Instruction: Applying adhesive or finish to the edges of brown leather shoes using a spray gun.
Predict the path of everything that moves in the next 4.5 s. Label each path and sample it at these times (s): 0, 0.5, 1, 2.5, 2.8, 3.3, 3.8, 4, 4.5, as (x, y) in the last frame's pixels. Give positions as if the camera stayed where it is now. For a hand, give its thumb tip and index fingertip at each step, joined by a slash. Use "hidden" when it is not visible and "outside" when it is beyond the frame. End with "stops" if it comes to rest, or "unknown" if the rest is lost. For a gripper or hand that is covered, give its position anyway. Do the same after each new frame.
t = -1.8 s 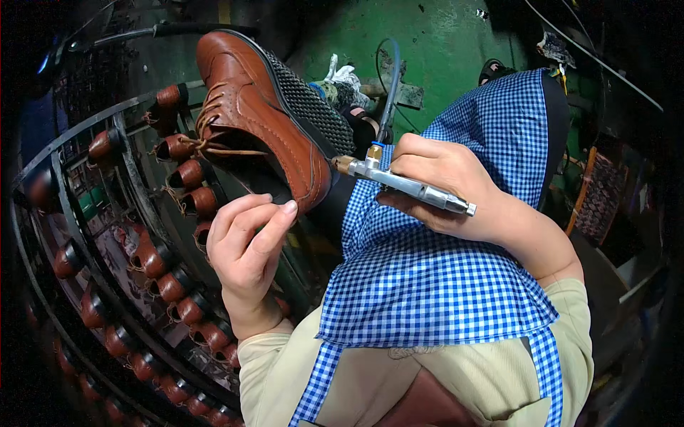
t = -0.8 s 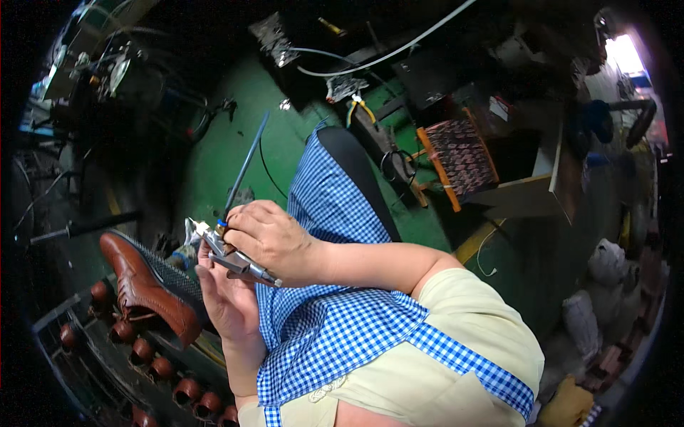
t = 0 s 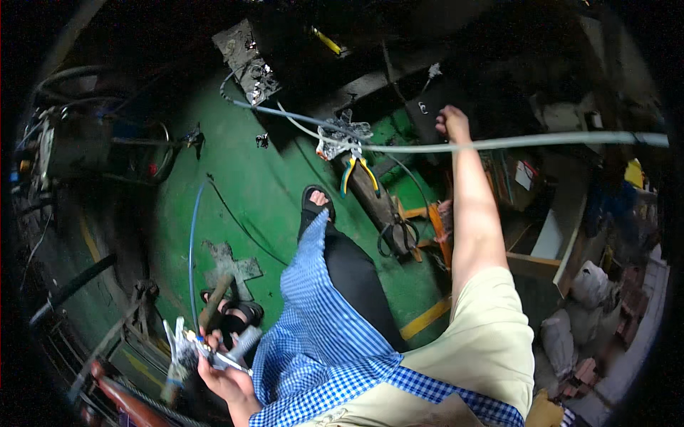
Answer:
silver spray gun: (219, 357) (203, 340) (211, 329) (213, 328) (215, 320) (215, 322) (222, 328) stops
stained gray hose: hidden hidden hidden (366, 90) (372, 82) (375, 81) (382, 80) stops
left hand: (196, 356)/(197, 328) (181, 327)/(172, 312) (183, 312)/(182, 297) (187, 310)/(193, 298) (185, 305)/(201, 286) (184, 304)/(199, 286) (187, 310)/(205, 296) stops
right hand: (443, 106)/(442, 105) (433, 66)/(443, 72) (443, 62)/(433, 66) (412, 70)/(411, 80) (416, 71)/(422, 80) (429, 73)/(414, 77) (421, 73)/(414, 81) (410, 76)/(422, 80) (422, 77)/(414, 88)

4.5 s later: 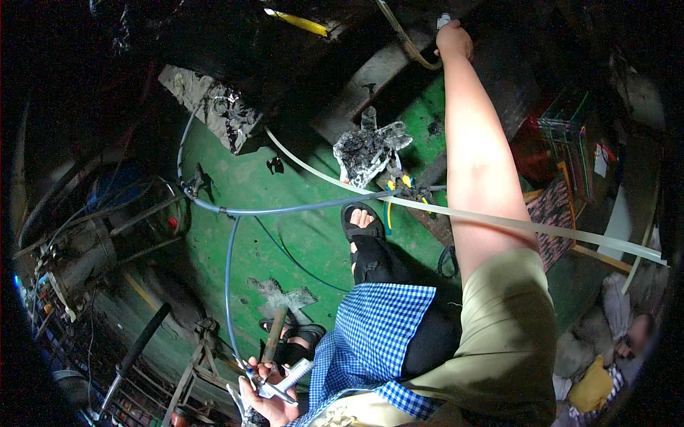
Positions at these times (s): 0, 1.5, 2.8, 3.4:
silver spray gun: (271, 389) (275, 394) (289, 405) outside
stained gray hose: (404, 38) (392, 35) (319, 57) (334, 82)
left hand: (234, 378)/(249, 361) (236, 384)/(250, 365) (251, 400)/(266, 380) outside/(288, 412)
right hand: (452, 22)/(447, 38) (420, 36)/(450, 26) (310, 119)/(311, 103) (296, 174)/(295, 163)

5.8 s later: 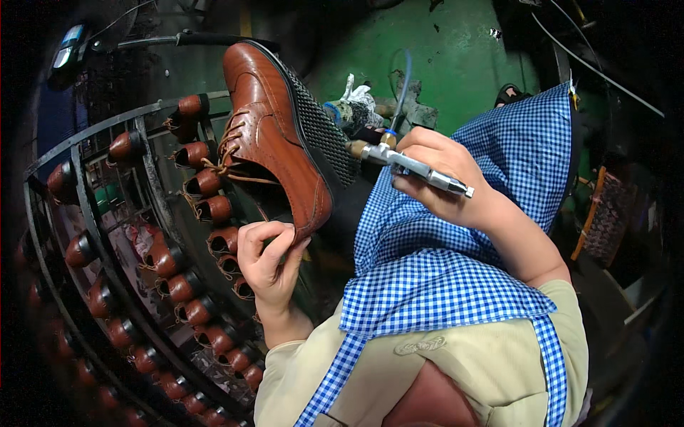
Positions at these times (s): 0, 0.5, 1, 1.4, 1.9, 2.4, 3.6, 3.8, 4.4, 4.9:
silver spray gun: (409, 167) (379, 165) (375, 168) (381, 182) (405, 206) (427, 210) (395, 68) (372, 57) (356, 72) (351, 96)
brown leather shoe: (273, 139) (271, 140) (271, 139) (272, 138) (282, 140) (304, 127) (280, 108) (273, 114) (266, 117) (266, 123)
black mesh turntable: (324, 130) (317, 127) (317, 127) (317, 127) (324, 132) (329, 117) (311, 142) stops
right hand: (389, 181)/(400, 166) (363, 183)/(372, 174) (358, 185)/(364, 174) (363, 199)/(372, 184) (382, 225)/(399, 209) (403, 226)/(419, 210) (364, 82)/(383, 82) (344, 68)/(361, 70) (329, 85)/(351, 84) (329, 108)/(346, 102)

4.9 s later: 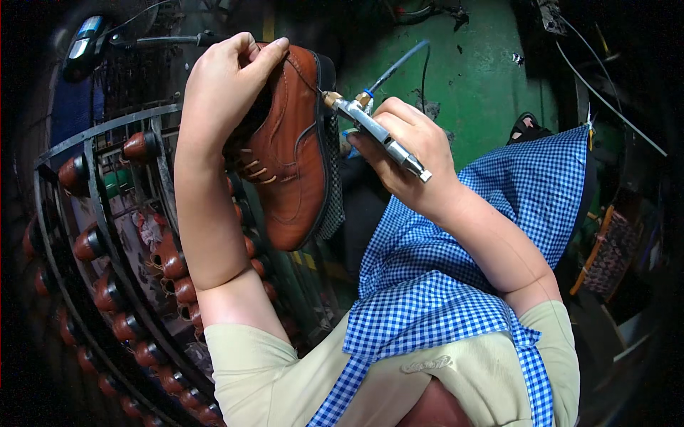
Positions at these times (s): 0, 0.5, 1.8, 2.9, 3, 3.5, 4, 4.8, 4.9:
silver spray gun: (376, 132) (371, 164) (393, 218) (445, 239) (453, 231) (453, 154) (398, 87) (373, 136) (373, 141)
brown leather shoe: (289, 147) (285, 148) (283, 153) (290, 153) (290, 149) (299, 131) (286, 153) stops
black mesh turntable: (332, 171) (333, 170) (331, 145) (350, 132) (352, 122) (341, 80) (324, 178) (332, 174) (334, 173)
left hand: (282, 45)/(245, 70) (272, 46)/(236, 72) (292, 254)/(291, 235) (338, 221)/(350, 191) (348, 210)/(353, 175) (363, 129)/(339, 97) (323, 58)/(286, 50) (296, 51)/(260, 66) (294, 50)/(258, 65)
right hand: (353, 143)/(371, 138) (354, 172)/(368, 163) (380, 226)/(392, 214) (426, 251)/(443, 234) (433, 241)/(451, 226) (425, 168)/(442, 158) (369, 100)/(387, 99) (351, 149)/(368, 142) (351, 154)/(369, 146)

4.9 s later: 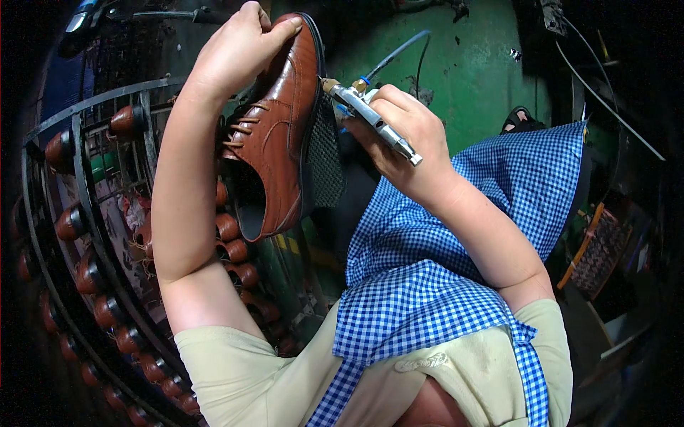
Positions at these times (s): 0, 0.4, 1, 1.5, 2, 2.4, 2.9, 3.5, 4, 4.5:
silver spray gun: (371, 117) (359, 155) (364, 201) (404, 134) (451, 132) (474, 123) (419, 179) (413, 191) (406, 189) (424, 111)
brown leather shoe: (276, 130) (272, 127) (269, 131) (275, 130) (274, 118) (261, 224) (296, 202) (302, 210) (303, 213) (288, 221)
black mesh turntable: (326, 152) (322, 152) (324, 136) (322, 108) stops
left hand: (294, 23)/(255, 37) (287, 22)/(252, 38) (280, 19)/(251, 37) (169, 206)/(206, 169) (230, 124)/(268, 101) (278, 247)/(278, 221) (300, 236)/(300, 214) (304, 247)/(308, 222) (306, 247)/(309, 219) (289, 255)/(291, 230)
right hand: (348, 130)/(366, 123) (344, 161)/(357, 153) (356, 200)/(367, 189) (401, 143)/(400, 124) (442, 150)/(436, 130) (457, 136)/(465, 125) (399, 200)/(399, 183) (392, 213)/(394, 196) (391, 208)/(389, 192) (412, 124)/(417, 110)

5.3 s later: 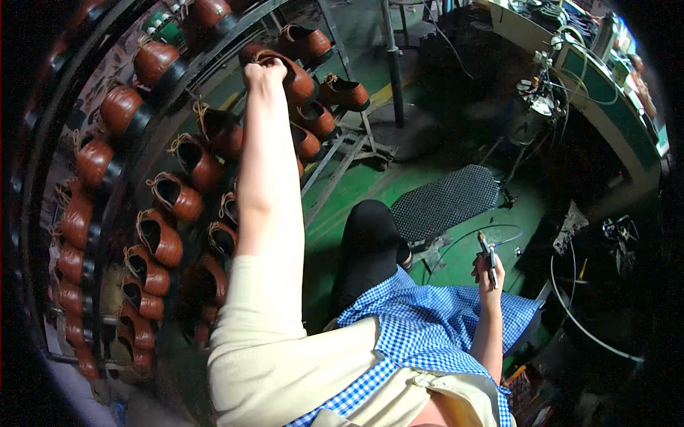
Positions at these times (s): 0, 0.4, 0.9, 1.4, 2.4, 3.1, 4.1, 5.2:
silver spray gun: (488, 257) (496, 261) (500, 254) (498, 226) (450, 261) (471, 270) (461, 277) (463, 310)
brown leather shoe: (221, 131) (221, 131) (221, 131) (247, 123) (449, 202) (444, 199) (441, 201) (462, 214)
black mesh turntable: (444, 203) (444, 203) (444, 203) (450, 205) (472, 219) (472, 219) (472, 219) (475, 225)
left hand: (250, 61)/(253, 54) (267, 42)/(268, 47) (275, 87)/(255, 69) (258, 124)/(251, 115) (404, 266)/(416, 251) (385, 257)/(413, 260) (380, 258)/(415, 264) (414, 260)/(452, 262)
right hand: (482, 258)/(478, 262) (489, 260)/(485, 265) (491, 253)/(487, 254) (478, 218)/(488, 207) (445, 267)/(452, 264) (458, 270)/(463, 273) (447, 278)/(460, 271) (455, 313)/(466, 306)

